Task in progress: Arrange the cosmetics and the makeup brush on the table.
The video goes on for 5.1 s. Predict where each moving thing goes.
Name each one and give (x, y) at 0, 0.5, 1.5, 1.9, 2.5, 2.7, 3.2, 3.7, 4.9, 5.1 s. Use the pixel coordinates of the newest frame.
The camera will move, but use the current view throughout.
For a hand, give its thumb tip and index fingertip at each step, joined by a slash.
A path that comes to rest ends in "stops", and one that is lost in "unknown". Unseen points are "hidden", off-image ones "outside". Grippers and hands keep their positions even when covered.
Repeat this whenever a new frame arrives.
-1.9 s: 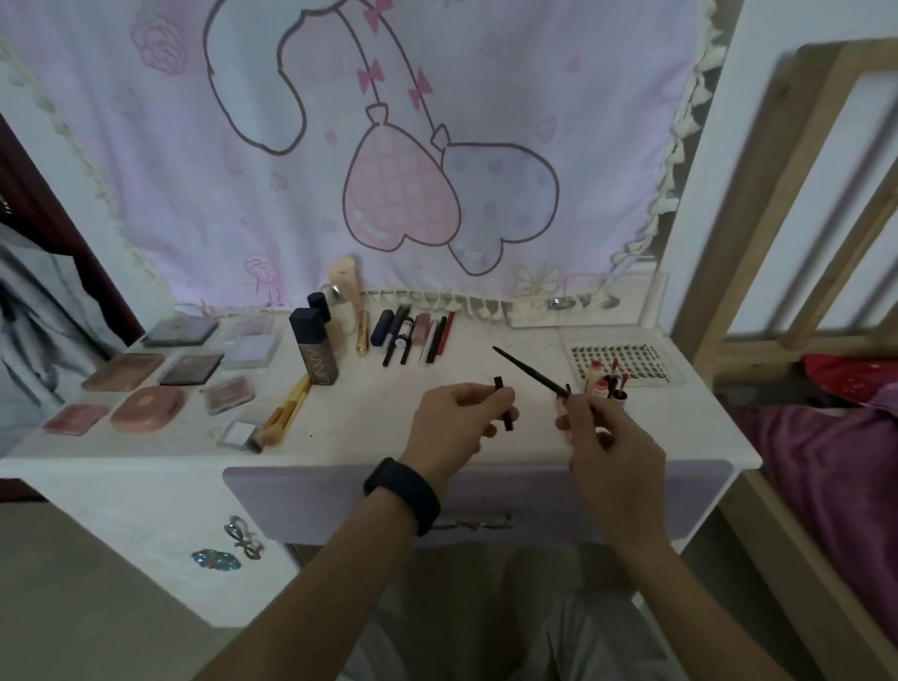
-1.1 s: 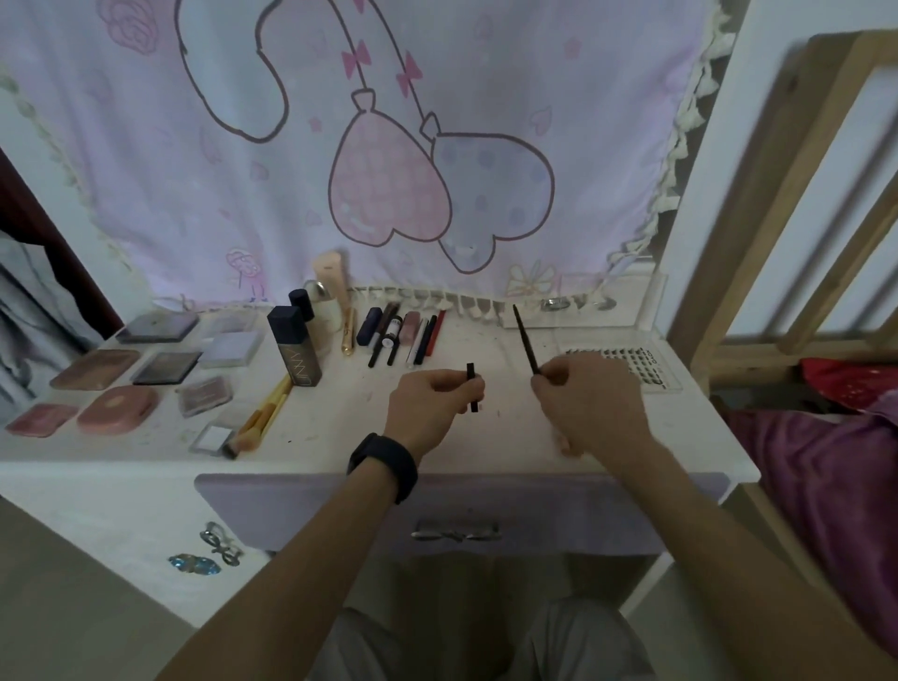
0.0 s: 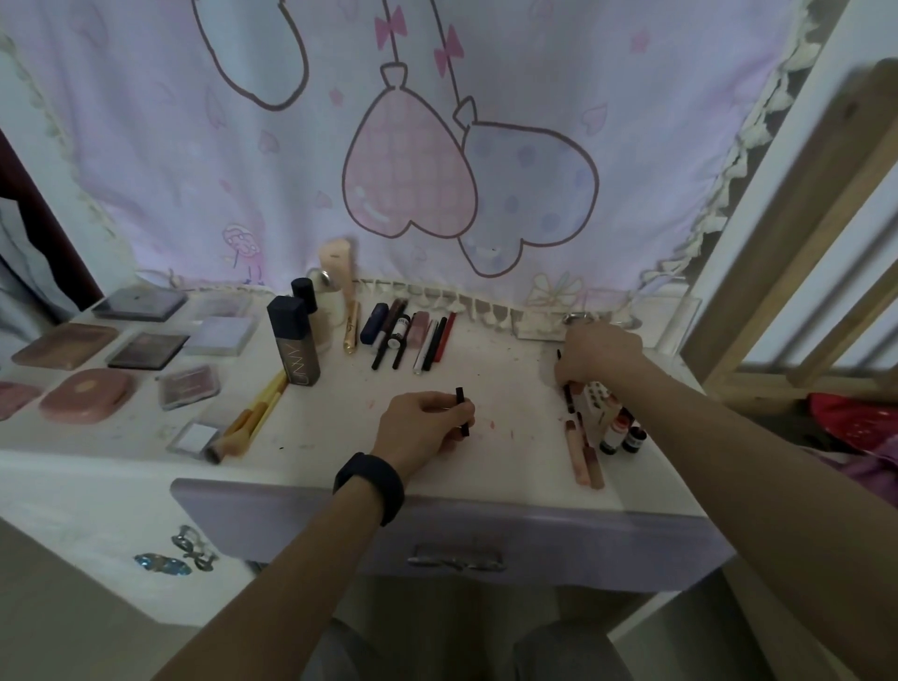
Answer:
slim black eyeliner pencil: (561, 368) (578, 380) stops
slim black pencil cap: (462, 410) (518, 379) (578, 402) (566, 395) stops
red makeup pencil: (445, 337) (445, 337) (445, 337) (445, 337) (445, 337) (445, 337) (446, 354) (450, 383) (444, 447) (447, 461)
left hand: (468, 401)/(464, 401) (527, 374)/(516, 373) (579, 388)/(573, 380) (546, 368)/(540, 365) (440, 373)/(445, 349) (449, 365)/(443, 360) (426, 365)/(426, 309) (424, 415)/(426, 414) (413, 417)/(430, 411) (416, 419)/(435, 417)
right hand: (574, 374)/(578, 366) (656, 335)/(657, 358) (689, 468)/(687, 457) (689, 476)/(682, 463) (474, 458)/(473, 455) (474, 458)/(474, 450) (476, 457)/(474, 449) (474, 459)/(474, 450) (475, 466)/(469, 516) (470, 481)/(462, 532)

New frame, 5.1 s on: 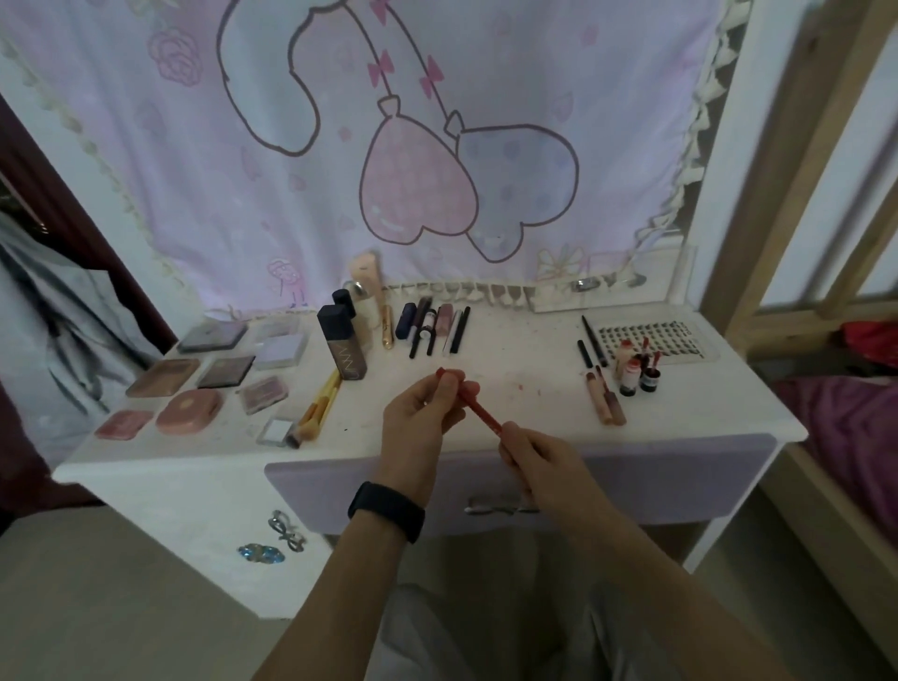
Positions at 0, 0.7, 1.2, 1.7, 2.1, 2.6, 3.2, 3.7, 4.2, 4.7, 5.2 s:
red makeup pencil: (483, 414) (534, 411) (509, 390) (541, 330) (545, 324) (570, 339) (570, 339) (577, 341) stops
small red pencil cap: (446, 376) (463, 409) hidden hidden hidden hidden (563, 358) (570, 366) (570, 358) stops
left hand: (450, 379)/(466, 378) (451, 402)/(460, 395) (508, 397)/(511, 394) (488, 376)/(491, 379) (477, 370)/(480, 374) (523, 335)/(522, 343) (574, 328)/(565, 338) (583, 335)/(574, 332) (590, 337)/(583, 333) (592, 334)/(584, 332) (510, 354)/(513, 352)
right hand: (502, 423)/(502, 465) (545, 455)/(521, 455) (519, 432)/(522, 434) (544, 355)/(553, 351) (557, 334)/(559, 330) (638, 280)/(636, 287) (692, 398)/(697, 386) (693, 398)/(699, 385) (693, 398)/(699, 386) (693, 398)/(696, 387) (691, 405)/(684, 396)

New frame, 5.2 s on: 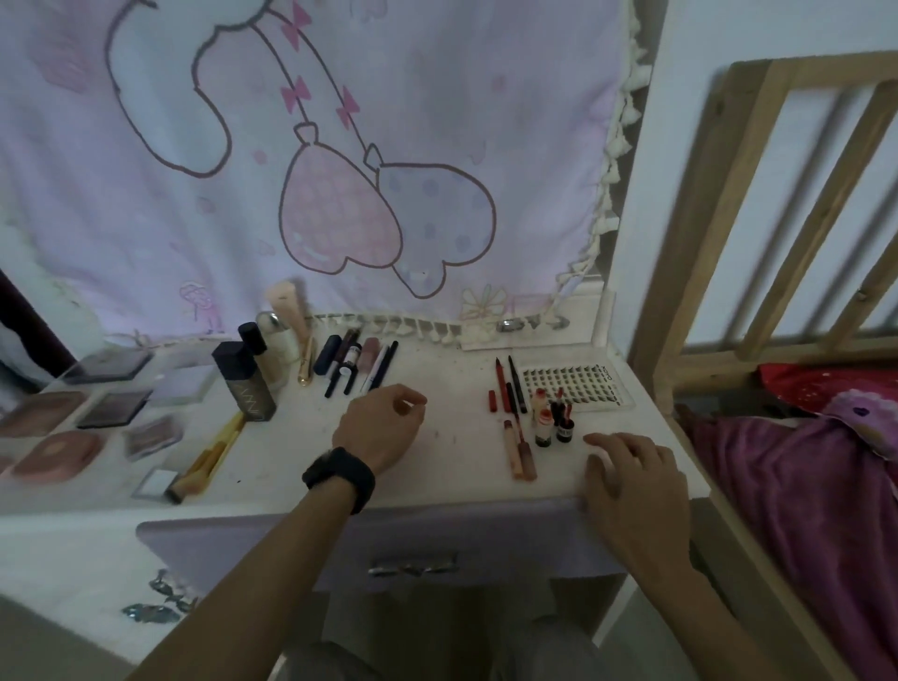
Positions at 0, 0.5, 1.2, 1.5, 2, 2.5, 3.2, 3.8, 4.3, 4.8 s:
black eyebrow pencil: (383, 365) (383, 365) (391, 381) (397, 400) (378, 442) (387, 449) (399, 480) (445, 430) (429, 441) (405, 438)
short black pencil cap: hidden hidden hidden hidden hidden hidden hidden (305, 448) (379, 442) (393, 443)
left hand: (422, 400)/(426, 397) (361, 411)/(362, 394) (379, 400)/(376, 378) (360, 415)/(370, 412) (323, 447)/(342, 444) (354, 450)/(367, 436) (372, 483)/(379, 459) (295, 461)/(306, 466) (394, 452)/(400, 445) (409, 449)/(413, 447)
right hand: (596, 460)/(593, 448) (396, 474)/(396, 465) (397, 472)/(398, 463) (397, 473)/(397, 463) (422, 424)/(416, 424) (417, 454)/(391, 472) (402, 456)/(427, 505) (482, 436)/(477, 487) (438, 491)/(425, 486) (418, 483)/(417, 484)

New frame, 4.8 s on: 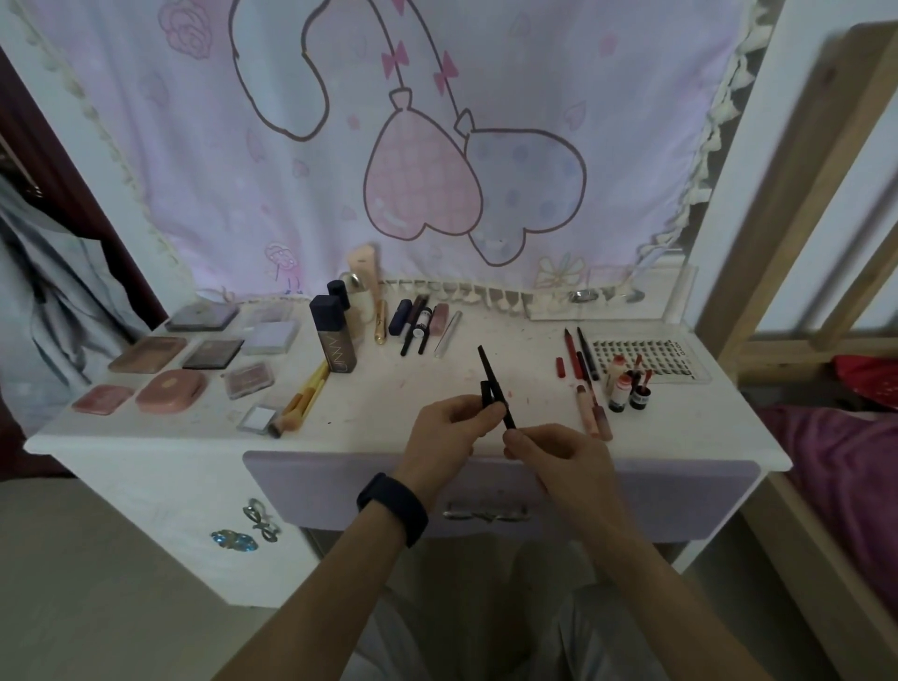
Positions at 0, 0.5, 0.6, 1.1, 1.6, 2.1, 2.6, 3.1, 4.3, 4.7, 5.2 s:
black eyebrow pencil: (497, 389) (499, 384) (504, 372) (529, 345) (529, 355) (546, 358) (559, 354) stops
short black pencil cap: (485, 393) (488, 379) (483, 374) (452, 373) (497, 354) (541, 346) (556, 344) (549, 341) (555, 365) stops
left hand: (501, 399)/(503, 399) (501, 386)/(503, 387) (494, 379)/(494, 379) (463, 380)/(463, 374) (505, 355)/(498, 354) (555, 354)/(543, 364) (569, 352)/(561, 357) (560, 346)/(552, 349) (558, 355)/(552, 358) (531, 358)/(527, 360) (441, 366)/(439, 343)
right hand: (509, 431)/(508, 431) (500, 423)/(499, 410) (504, 401)/(503, 399) (545, 351)/(546, 354) (645, 379)/(645, 377) (686, 429)/(697, 416) (688, 429)/(697, 416) (688, 430)/(697, 415) (685, 431)/(695, 417) (689, 431)/(694, 418) (488, 433)/(487, 419)

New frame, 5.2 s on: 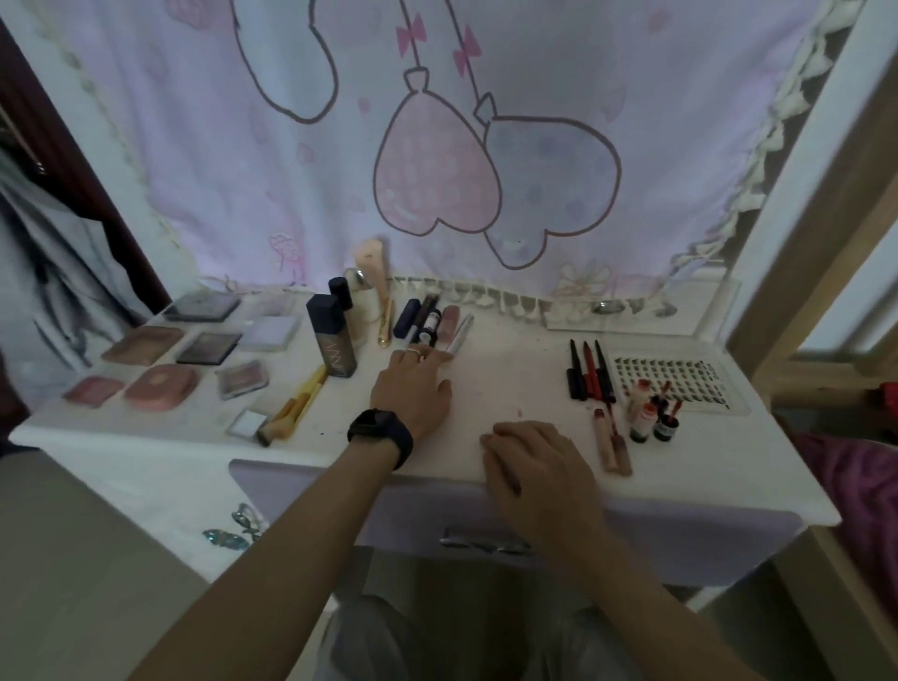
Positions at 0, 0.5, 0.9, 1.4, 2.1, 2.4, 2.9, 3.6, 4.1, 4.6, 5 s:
silver mascara tube: (459, 336) (457, 346) (464, 379) (492, 444) (476, 451) (487, 455) (474, 460) (461, 464) (462, 461) (466, 458) (466, 450)
mascara wand with silver handle: hidden hidden hidden (520, 445) (533, 459) (551, 463) (534, 468) (541, 476) (552, 471) (566, 479) (583, 481)
left hand: (446, 377)/(445, 350) (461, 363)/(449, 315) (446, 383)/(446, 381) (480, 447)/(475, 443) (501, 448)/(508, 452) (506, 457)/(514, 451) (493, 460)/(501, 459) (468, 458)/(481, 466) (468, 454)/(483, 463) (471, 453)/(485, 463) (464, 443)/(481, 452)
right hand: (492, 457)/(492, 440) (489, 457)/(489, 436) (487, 451)/(492, 428) (523, 411)/(539, 475) (550, 443)/(541, 451) (546, 464)/(552, 436) (549, 450)/(541, 471) (557, 475)/(538, 463) (569, 475)/(551, 460) (585, 486)/(570, 464) (608, 489)/(599, 467)

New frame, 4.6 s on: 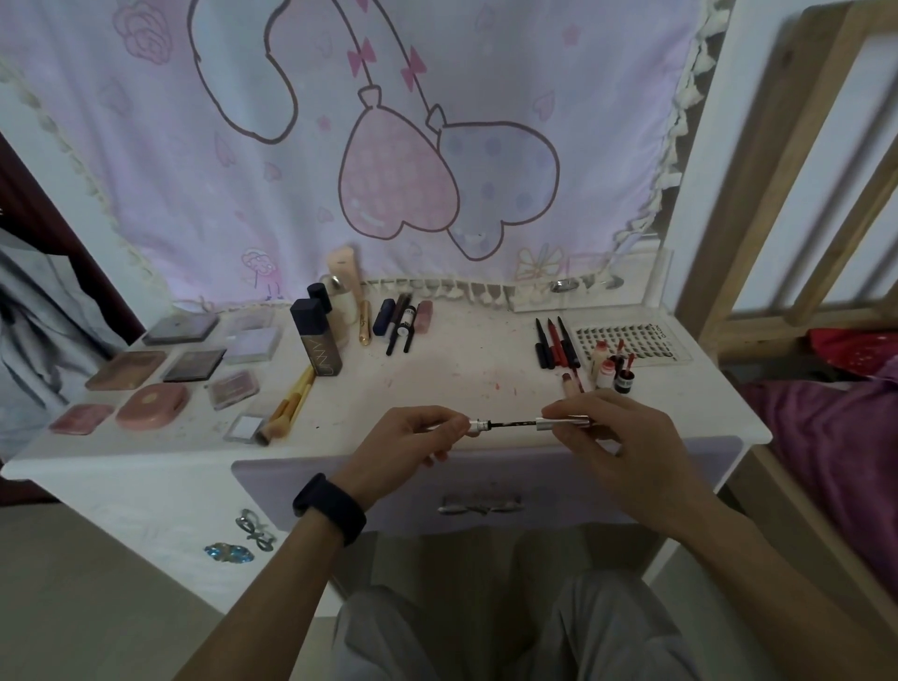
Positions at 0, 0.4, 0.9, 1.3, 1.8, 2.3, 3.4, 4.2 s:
silver mascara tube: (455, 425) (454, 417) (461, 374) (504, 345) (531, 346) stops
mascara wand with silver handle: (542, 423) (556, 424) (592, 396) (655, 360) (710, 341) (684, 358) (561, 366) (522, 345)
left hand: (458, 418)/(472, 427) (452, 410)/(467, 417) (459, 368)/(476, 376) (508, 338)/(503, 345) (542, 340)/(523, 356) (540, 339)/(525, 358) (557, 373)/(560, 370) (528, 344)/(513, 362)
right hand: (557, 427)/(543, 409) (578, 428)/(567, 409) (610, 411)/(588, 405) (661, 384)/(647, 371) (696, 360)/(705, 351) (678, 373)/(685, 365) (568, 396)/(567, 377) (669, 400)/(673, 392)

